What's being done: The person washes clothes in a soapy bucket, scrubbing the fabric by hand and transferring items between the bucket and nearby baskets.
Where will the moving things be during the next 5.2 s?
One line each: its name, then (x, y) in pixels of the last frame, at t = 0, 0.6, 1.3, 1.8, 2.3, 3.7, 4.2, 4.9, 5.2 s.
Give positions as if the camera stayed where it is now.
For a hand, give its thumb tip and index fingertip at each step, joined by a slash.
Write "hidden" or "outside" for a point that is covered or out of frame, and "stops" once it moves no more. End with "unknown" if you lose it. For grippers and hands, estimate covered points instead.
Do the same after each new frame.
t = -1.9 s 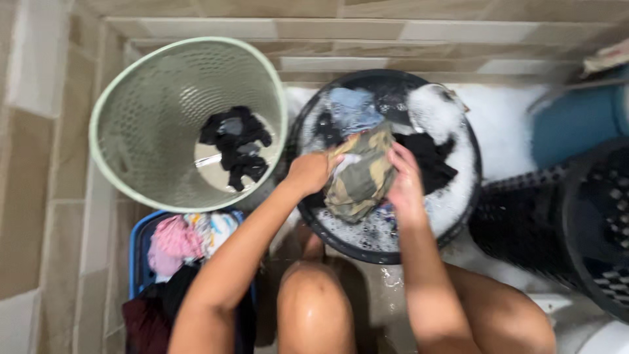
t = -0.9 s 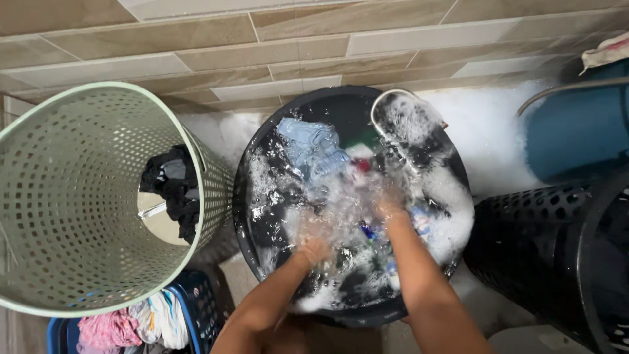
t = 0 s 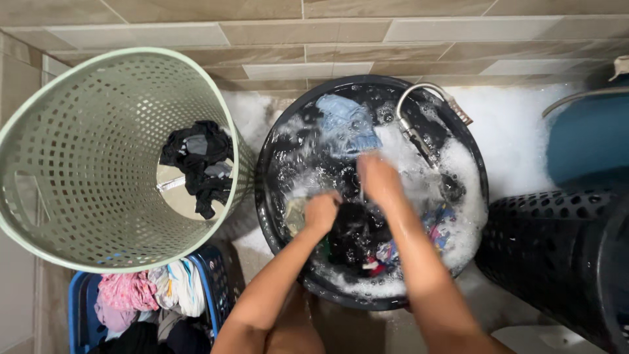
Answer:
light blue garment: (347, 126) (381, 169) (416, 201) (355, 186) (364, 157) (364, 157) (364, 157) hidden hidden
blue cartoon-print shorts: (430, 234) (430, 234) (430, 234) (430, 234) (366, 172) (433, 194) (355, 174) (353, 202) (352, 201)
left hand: (336, 207)/(339, 204) (320, 225)/(323, 206) (367, 211)/(371, 173) (351, 227)/(354, 194) (341, 176)/(338, 158) (395, 211)/(392, 169) (338, 186)/(329, 170) (323, 209)/(323, 197) (338, 183)/(329, 173)
right hand: (362, 173)/(357, 171) (370, 213)/(368, 205) (445, 203)/(449, 186) (397, 244)/(418, 221) (383, 153)/(373, 134) (459, 202)/(473, 180) (386, 172)/(389, 163) (352, 222)/(352, 216) (361, 214)/(365, 193)

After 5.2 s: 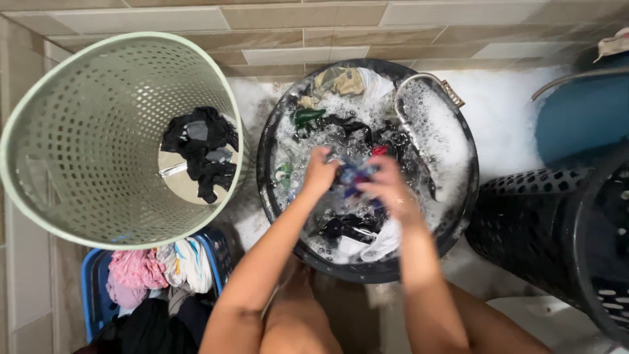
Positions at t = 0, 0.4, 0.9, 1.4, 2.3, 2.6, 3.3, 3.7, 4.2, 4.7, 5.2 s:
blue cartoon-print shorts: (352, 177) (365, 181) (360, 182) (355, 189) outside (490, 169) (353, 183) (357, 181) (363, 177) (345, 186) (345, 182)
left hand: (337, 161)/(329, 151) (380, 181)/(387, 169) (336, 197)/(345, 173) (329, 197)/(334, 179) (387, 110)/(416, 44) unknown
right hand: (361, 189)/(365, 169) (367, 183)/(380, 170) (376, 198)/(374, 176) (378, 203)/(379, 183) (502, 176)/(483, 157) (551, 153)/(541, 124) (355, 194)/(362, 173) (342, 191)/(362, 188) (393, 152)/(393, 163) (370, 185)/(372, 169) (358, 196)/(368, 181)

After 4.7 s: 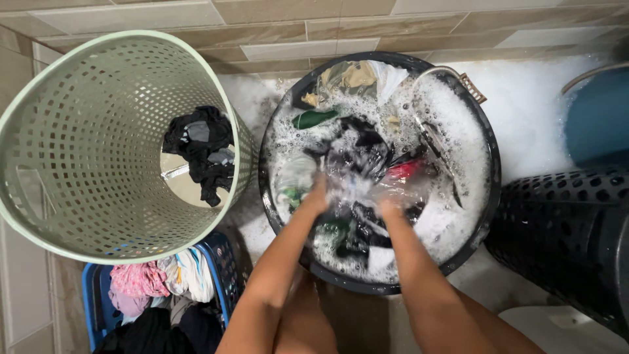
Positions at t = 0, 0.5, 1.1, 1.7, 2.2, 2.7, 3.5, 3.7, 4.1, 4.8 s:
blue cartoon-print shorts: (354, 190) (353, 185) (350, 197) (354, 181) (358, 189) (389, 196) (484, 149) (578, 141) (365, 187) (356, 188)
left hand: (339, 189)/(328, 181) (327, 194)/(334, 176) (356, 164)/(371, 169) (329, 199)/(329, 177) (308, 196)/(306, 167) (331, 177)/(337, 176) (410, 207)/(409, 158) (397, 194)/(406, 172) (330, 161)/(324, 163) (343, 155)/(358, 159)
right hand: (380, 186)/(381, 170) (367, 197)/(377, 182) (324, 212)/(324, 210) (380, 179)/(380, 173) (418, 190)/(409, 187) (462, 195)/(445, 182) (533, 172)/(546, 138) outside (424, 159)/(438, 155) (358, 165)/(368, 160)

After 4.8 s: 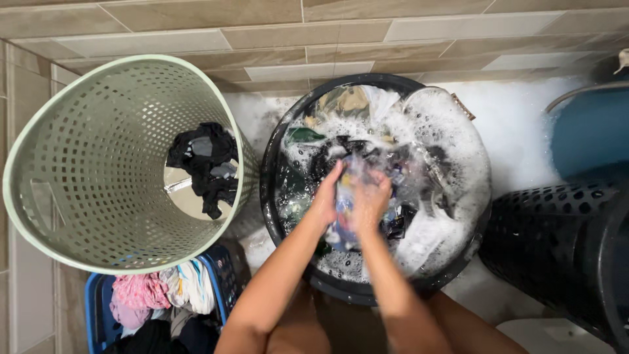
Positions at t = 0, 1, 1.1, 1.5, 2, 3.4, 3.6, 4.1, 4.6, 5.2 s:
blue cartoon-print shorts: (352, 202) (349, 206) (348, 210) (370, 193) (437, 186) (355, 178) (358, 169) (355, 205) (418, 187) (354, 191)
left hand: (339, 169)/(354, 173) (338, 202)/(339, 185) (338, 205)/(340, 186) (364, 201)/(365, 191) (366, 194)/(369, 177) (356, 178)/(358, 179) (325, 171)/(320, 155) (330, 222)/(324, 206) (397, 204)/(396, 169) (352, 219)/(338, 180)
right hand: (353, 179)/(364, 175) (359, 200)/(366, 181) (364, 209)/(369, 186) (371, 216)/(377, 171) (481, 191)/(492, 161) (372, 162)/(380, 164) (403, 168)/(406, 163) (380, 213)/(385, 202) (424, 214)/(436, 188) (365, 200)/(366, 186)

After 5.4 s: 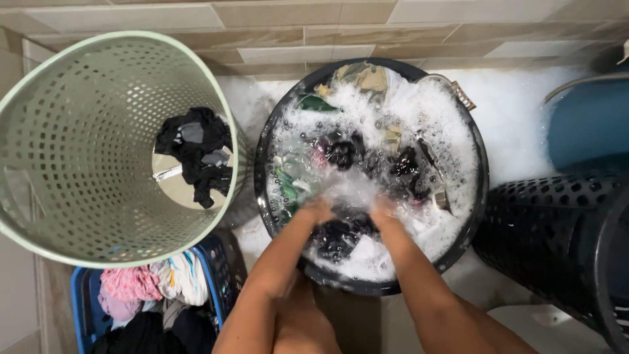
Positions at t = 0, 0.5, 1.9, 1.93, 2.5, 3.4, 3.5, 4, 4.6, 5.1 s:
blue cartoon-print shorts: (352, 197) (377, 203) (453, 260) (452, 261) (397, 231) outside (594, 249) outside stops
black and red shorts: (336, 152) (336, 152) (336, 152) (336, 152) (336, 152) (336, 152) (336, 152) (336, 152) (354, 168) (360, 178)
left hand: (345, 214)/(336, 187) (384, 203)/(380, 166) (458, 189)/(456, 189) (464, 199)/(458, 199) (431, 228)/(433, 213) (501, 230)/(495, 200) (495, 232)/(490, 202) (459, 196)/(455, 168) (326, 190)/(322, 171) (353, 193)/(351, 160)
right hand: (366, 190)/(374, 191) (392, 220)/(380, 207) (403, 305)/(403, 306) (398, 312)/(395, 310) (351, 245)/(357, 240) outside outside/(609, 257) (512, 186)/(519, 167) (357, 186)/(362, 168) (364, 184)/(371, 177)

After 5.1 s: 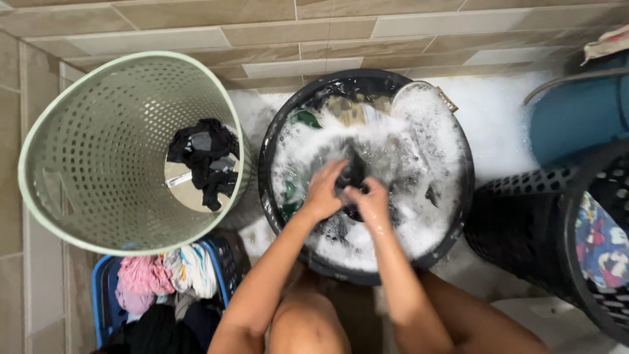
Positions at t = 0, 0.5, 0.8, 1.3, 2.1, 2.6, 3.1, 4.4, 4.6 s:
black and red shorts: (351, 179) (423, 201) (405, 200) (367, 182) (440, 160) (351, 182) (349, 210) (361, 185) (359, 172)
left hand: (346, 194)/(342, 164) (348, 200)/(342, 164) (347, 199)/(337, 159) (332, 201)/(341, 182) (350, 199)/(374, 140) (319, 204)/(327, 179) (332, 201)/(336, 191) (340, 198)/(334, 196) (355, 212)/(343, 160)
right hand: (355, 184)/(361, 178) (462, 208)/(503, 177) (453, 186)/(478, 179) (365, 186)/(368, 166) (520, 187)/(526, 170) (384, 181)/(403, 168) (385, 204)/(379, 186) (361, 184)/(369, 177) (358, 179)/(364, 170)

